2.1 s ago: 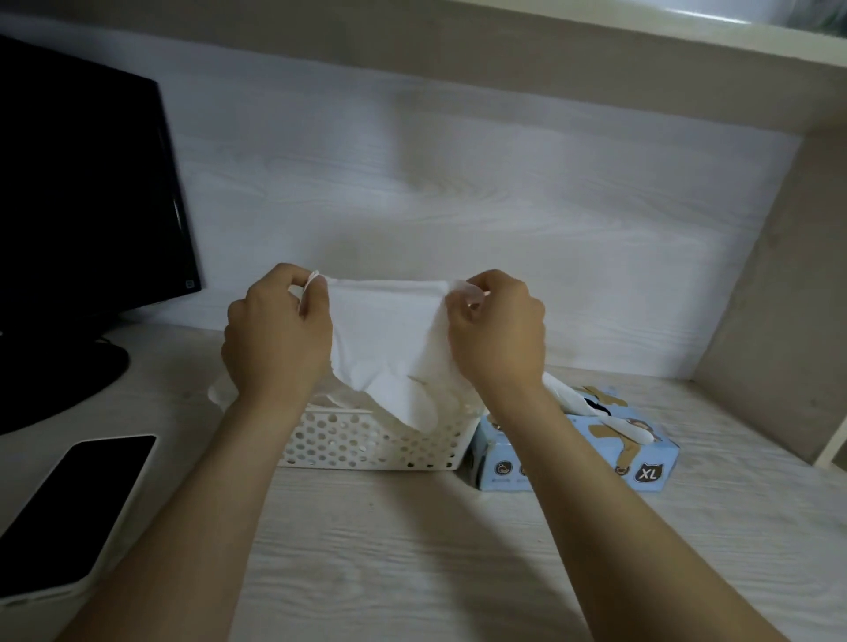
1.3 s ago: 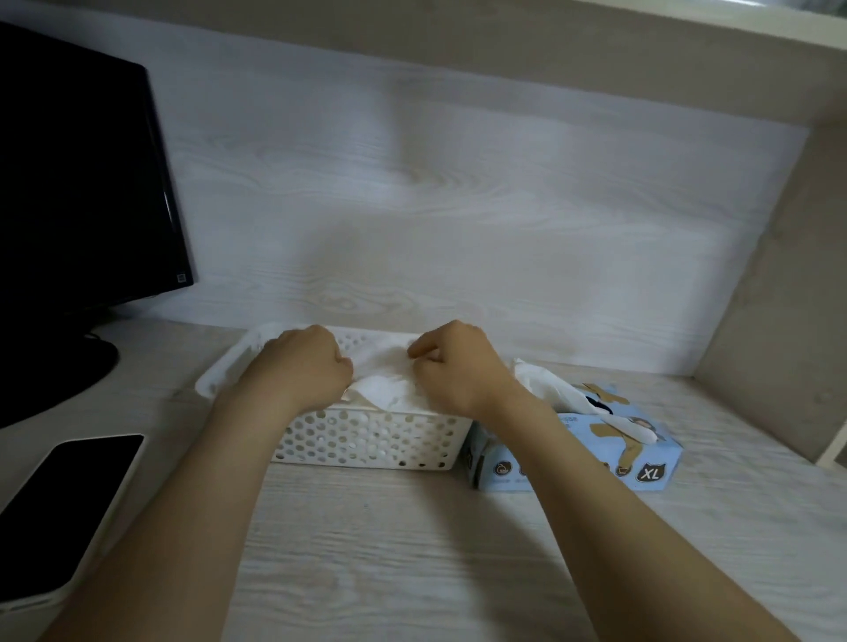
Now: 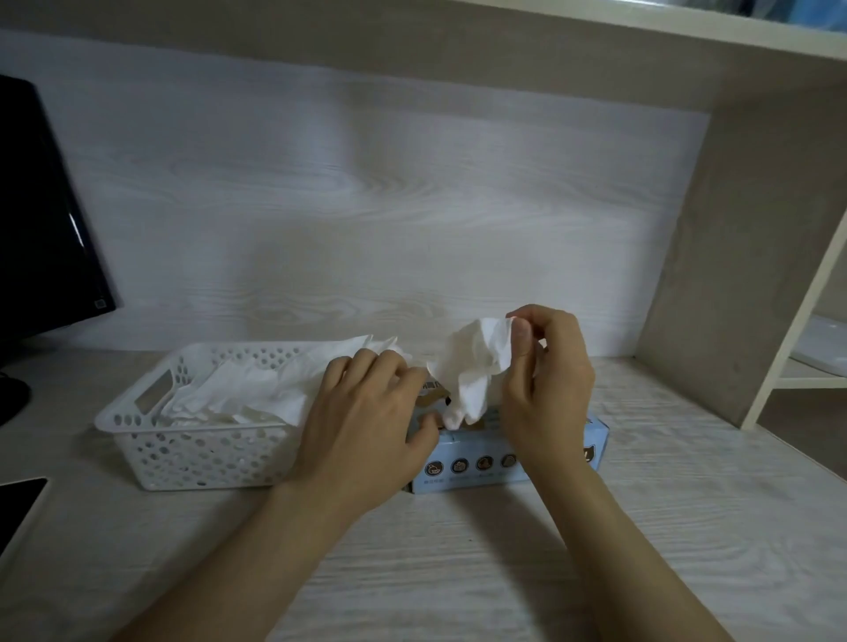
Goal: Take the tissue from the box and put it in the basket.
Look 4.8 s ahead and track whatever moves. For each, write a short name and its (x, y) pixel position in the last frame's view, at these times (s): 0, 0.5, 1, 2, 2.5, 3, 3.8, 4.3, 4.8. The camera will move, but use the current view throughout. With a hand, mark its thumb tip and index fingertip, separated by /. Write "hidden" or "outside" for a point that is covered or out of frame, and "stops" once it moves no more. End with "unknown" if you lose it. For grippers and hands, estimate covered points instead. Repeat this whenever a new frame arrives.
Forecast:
white disposable glove: (476, 364) (471, 388) (506, 350) (443, 443) (411, 431) (350, 412) (262, 353) (256, 379) (269, 388)
left hand: (427, 413)/(419, 388) (473, 428)/(467, 364) (423, 446)/(446, 418) (413, 344)/(416, 361) (382, 322)/(380, 337) (353, 296)/(352, 331) (220, 296)/(225, 294) (200, 334)/(182, 326) (281, 382)/(268, 394)
right hand: (525, 325)/(512, 323) (498, 334)/(481, 352) (573, 319)/(548, 321) (462, 344)/(430, 374) (461, 392)/(498, 392) (441, 374)/(419, 372) (332, 279)/(344, 307) (319, 315)/(327, 316) (332, 394)/(329, 377)

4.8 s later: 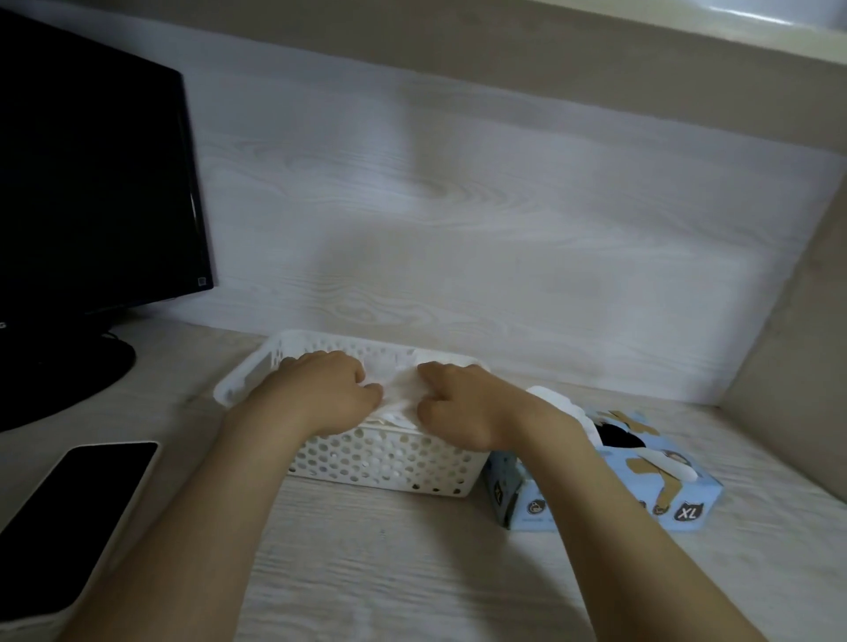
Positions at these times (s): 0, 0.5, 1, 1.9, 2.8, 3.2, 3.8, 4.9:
white disposable glove: (562, 408) (562, 408) (543, 432) (596, 403) (569, 433) (596, 430) (614, 389) (649, 470)
left hand: (378, 384)/(358, 393) (354, 340)/(350, 371) (503, 412)/(495, 417) (531, 418)/(517, 407) (538, 397)/(534, 394) (582, 448)/(550, 424) (564, 461)/(538, 463) (547, 402)/(546, 422)
right hand: (428, 404)/(419, 385) (413, 386)/(423, 361) (568, 414)/(548, 387) (630, 357)/(620, 359) (610, 385)/(587, 363) (626, 386)/(593, 363) (659, 354)/(635, 358) (593, 406)/(571, 375)

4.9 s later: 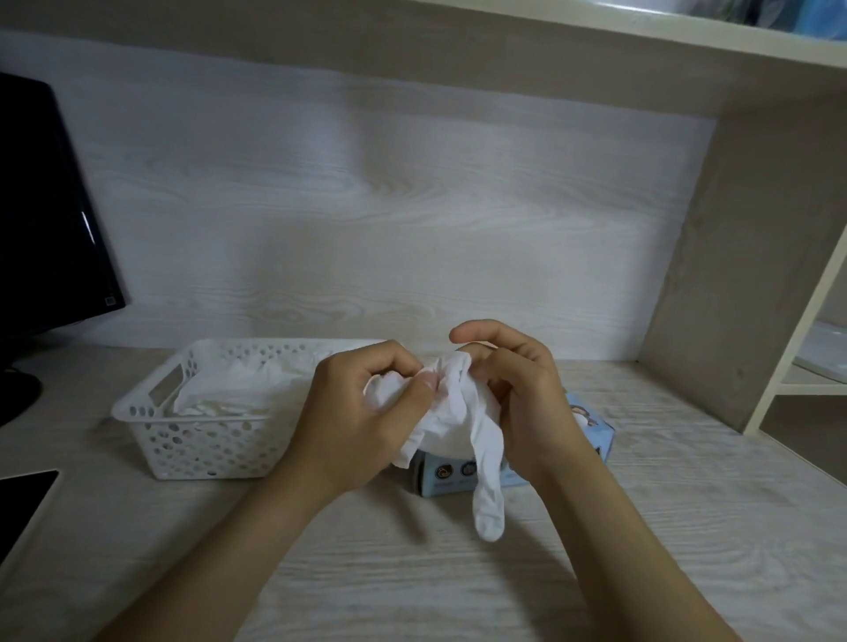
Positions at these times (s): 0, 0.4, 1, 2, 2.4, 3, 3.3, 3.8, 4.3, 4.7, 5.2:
white disposable glove: (453, 417) (427, 435) (387, 473) (238, 350) (255, 353) (266, 367) (266, 341) stops
white disposable glove: hidden hidden hidden hidden hidden (443, 435) (443, 435) (451, 412) (453, 362) (460, 348) (440, 352)
left hand: (426, 374)/(427, 392) (420, 339)/(405, 353) (412, 346)/(402, 358) (252, 251)/(245, 279) (232, 292)/(207, 303) (305, 369)/(306, 372) (289, 350)/(295, 361) (394, 384)/(389, 398) (419, 373)/(404, 390) (441, 369)/(426, 357) (444, 394)/(419, 356)
right hand: (472, 372)/(448, 346) (433, 378)/(431, 351) (397, 383)/(421, 352) (407, 302)/(400, 312) (364, 304)/(374, 312) (354, 396)/(332, 351) (350, 360)/(342, 340) (441, 424)/(440, 396) (479, 319)/(459, 348) (473, 327)/(441, 330) (469, 353)/(476, 300)

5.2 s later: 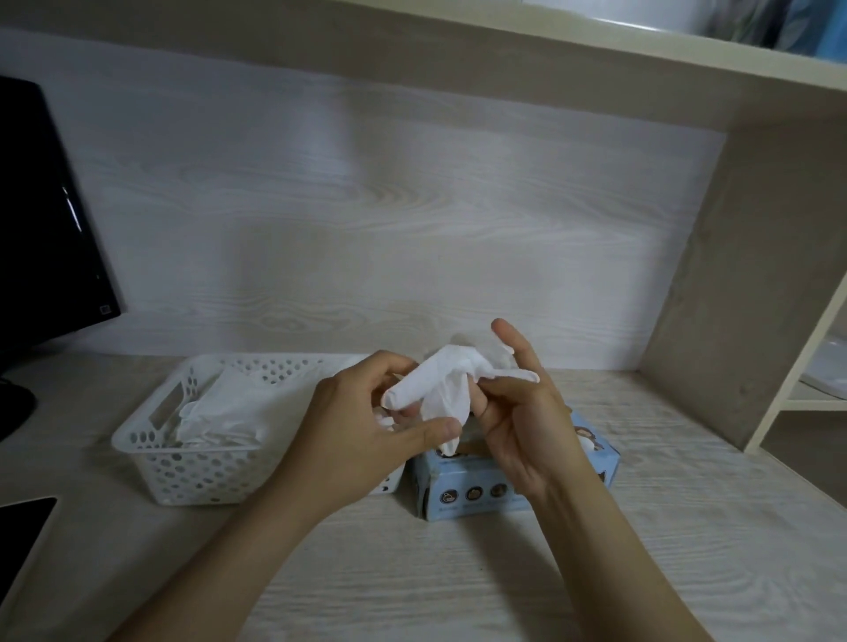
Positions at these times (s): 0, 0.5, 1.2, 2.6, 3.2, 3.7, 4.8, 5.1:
white disposable glove: (450, 380) (446, 388) (432, 433) (377, 412) (285, 372) (285, 407) (317, 404) (317, 404)
white disposable glove: hidden hidden hidden hidden (556, 435) (556, 435) (561, 418) (513, 404)
left hand: (456, 428)/(430, 386) (420, 414)/(431, 389) (413, 375)/(416, 381) (324, 327)/(343, 327) (205, 343)/(246, 342) (271, 370)/(305, 363) (469, 481)/(457, 466) (470, 479)/(457, 472)
right hand: (479, 379)/(487, 324) (483, 355)/(475, 361) (471, 412)/(434, 361) (421, 379)/(414, 390) (317, 325)/(364, 328) (319, 393)/(324, 378) (549, 414)/(547, 421) (547, 376)/(534, 383)

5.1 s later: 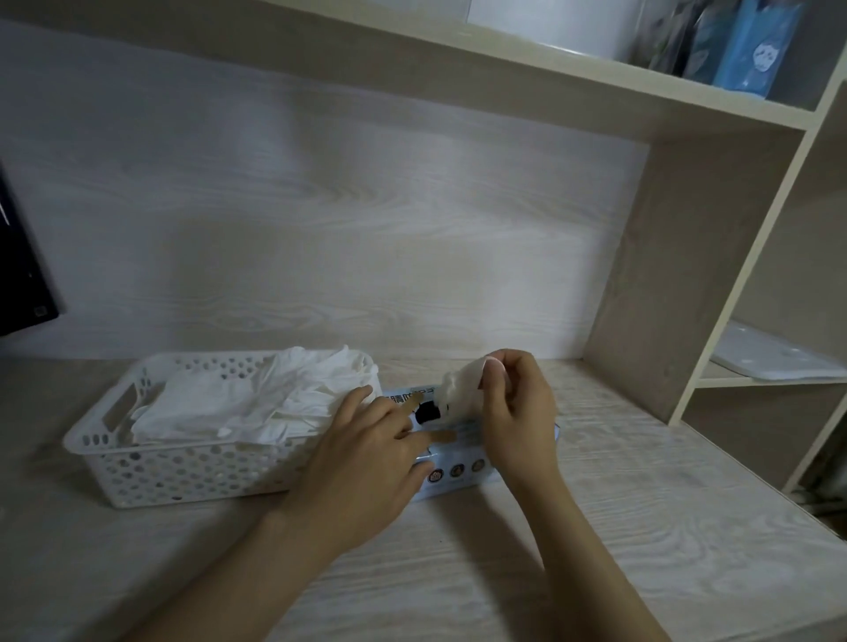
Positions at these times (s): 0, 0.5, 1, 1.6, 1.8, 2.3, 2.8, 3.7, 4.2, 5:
white disposable glove: (466, 388) (449, 360) (452, 411) (475, 353) (460, 366) (417, 394) (399, 405) (404, 441) (424, 469) (382, 414)
left hand: (429, 460)/(418, 456) (430, 434)/(407, 437) (401, 470)/(417, 437) (429, 429)/(416, 424) (428, 420)/(432, 366) (397, 369)/(414, 344) (385, 356)/(388, 355) (382, 386)/(385, 362) (369, 404)/(382, 411) (332, 338)/(342, 342)
right hand: (497, 363)/(486, 370) (511, 322)/(499, 328) (509, 337)/(489, 349) (554, 319)/(533, 310) (515, 323)/(485, 323) (450, 339)/(454, 327) (431, 361)/(424, 375) (436, 387)/(422, 397) (421, 355)/(416, 390) (428, 409)/(424, 411)

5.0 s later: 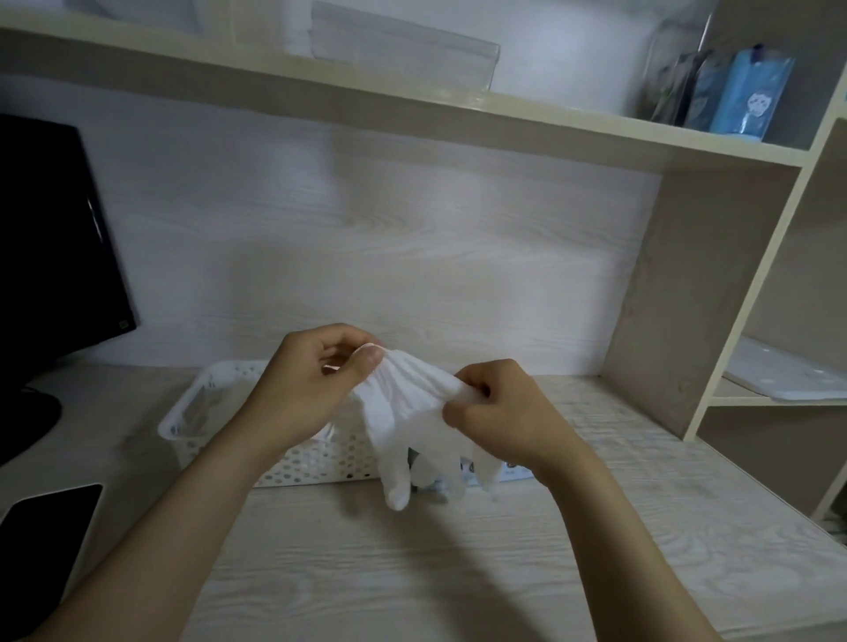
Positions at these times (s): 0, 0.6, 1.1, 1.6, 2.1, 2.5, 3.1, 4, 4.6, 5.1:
white disposable glove: (417, 413) (414, 415) (391, 388) (360, 368) (294, 394) (311, 403) (342, 399) hidden hidden hidden
white disposable glove: hidden hidden (422, 465) (422, 465) (422, 465) (422, 465) (422, 465) (439, 408) (402, 365) (371, 350)
left hand: (376, 350)/(384, 353) (366, 353)/(368, 356) (369, 365)/(350, 341) (294, 310)/(300, 309) (224, 376)/(224, 333) (307, 394)/(308, 377) (317, 374)/(308, 374) (415, 379)/(414, 402) (367, 336)/(359, 350) (315, 316)/(345, 290)
right hand: (455, 412)/(451, 413) (422, 381)/(416, 375) (434, 355)/(434, 360) (397, 339)/(399, 348) (328, 364)/(351, 346) (307, 396)/(332, 371) (371, 360)/(377, 344) (460, 341)/(454, 350) (414, 321)/(404, 296) (404, 311)/(374, 304)

